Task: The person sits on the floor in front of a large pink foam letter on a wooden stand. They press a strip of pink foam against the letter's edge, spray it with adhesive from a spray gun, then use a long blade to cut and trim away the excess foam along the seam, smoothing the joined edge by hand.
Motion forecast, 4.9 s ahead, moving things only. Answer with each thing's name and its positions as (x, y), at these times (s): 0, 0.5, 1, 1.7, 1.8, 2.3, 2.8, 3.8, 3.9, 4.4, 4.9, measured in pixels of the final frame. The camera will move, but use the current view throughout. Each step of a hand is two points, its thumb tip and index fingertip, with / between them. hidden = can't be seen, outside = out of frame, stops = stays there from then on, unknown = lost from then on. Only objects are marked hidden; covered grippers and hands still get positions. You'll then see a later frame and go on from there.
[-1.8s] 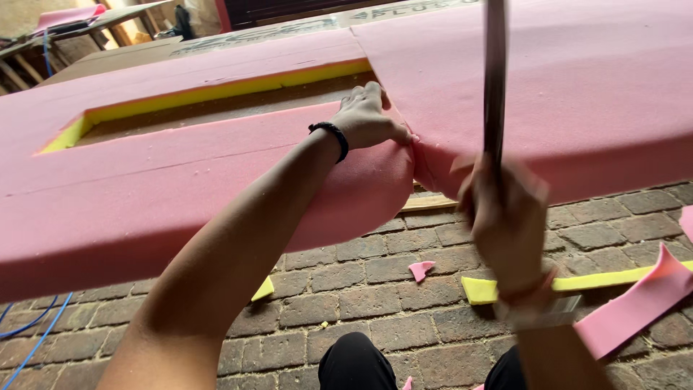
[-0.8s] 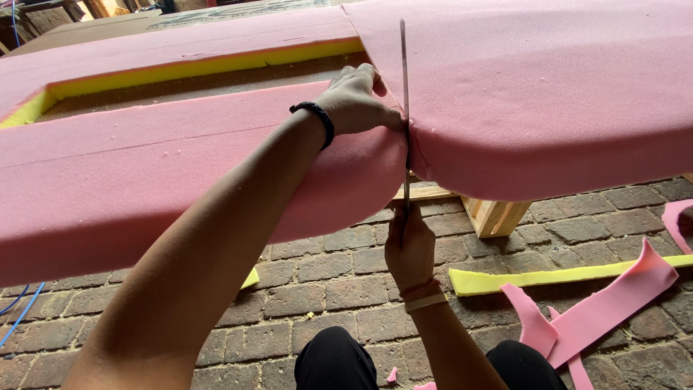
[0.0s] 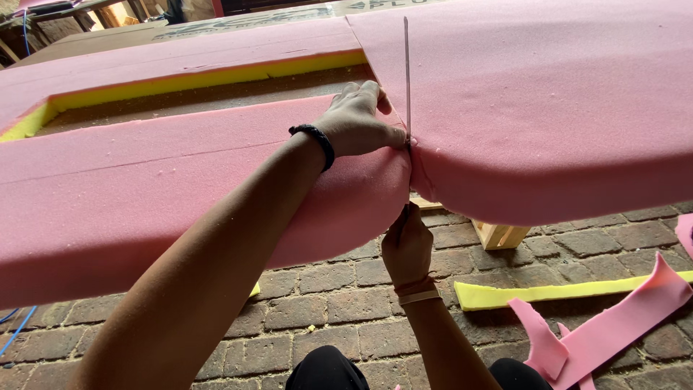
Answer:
long dark metal blade: (408, 128) (401, 205) (448, 296) (462, 243) (464, 250) (450, 249) (433, 224) (473, 113) stops
left hand: (405, 143)/(386, 111) (408, 146)/(385, 113) (408, 171)/(384, 137) (404, 205)/(397, 173) (409, 203)/(402, 182) (418, 206)/(409, 206) (406, 199)/(395, 201) (396, 216)/(377, 171) (391, 216)/(377, 170) (405, 207)/(380, 167) (403, 211)/(389, 176)
right hand: (400, 219)/(396, 217) (394, 242)/(390, 239) (423, 328)/(417, 322) (513, 357)/(500, 360) (518, 363)/(504, 366) (493, 351)/(486, 362) (470, 338)/(460, 347) (456, 189)/(489, 133) (413, 223)/(440, 156) (415, 217)/(427, 171) (426, 206)/(430, 177)

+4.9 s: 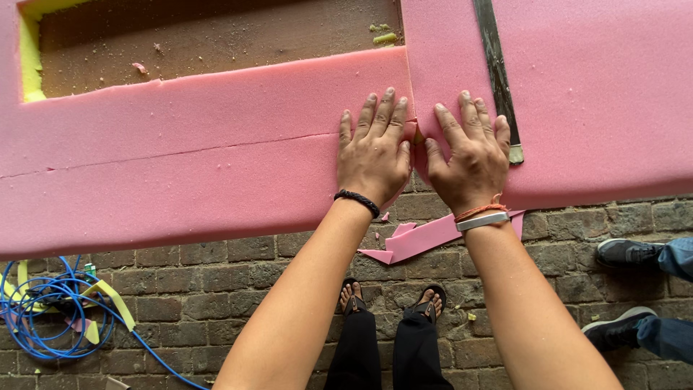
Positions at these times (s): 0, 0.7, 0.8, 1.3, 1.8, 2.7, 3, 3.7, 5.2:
long dark metal blade: (497, 74) (497, 74) (497, 74) (497, 74) (497, 74) (497, 74) (494, 83) (668, 121) outside
left hand: (409, 142)/(402, 98) (418, 183)/(403, 107) (408, 194)/(398, 116) (394, 164)/(389, 107) (399, 163)/(386, 72) (413, 180)/(386, 95) (372, 195)/(374, 148) (371, 157)/(374, 154) (541, 118)/(503, 70)
right hand: (429, 139)/(441, 105) (415, 183)/(443, 122) (417, 186)/(442, 124) (422, 168)/(434, 121) (404, 184)/(424, 123) (422, 181)/(430, 146) (487, 175)/(514, 151) (554, 226)/(561, 222) outside

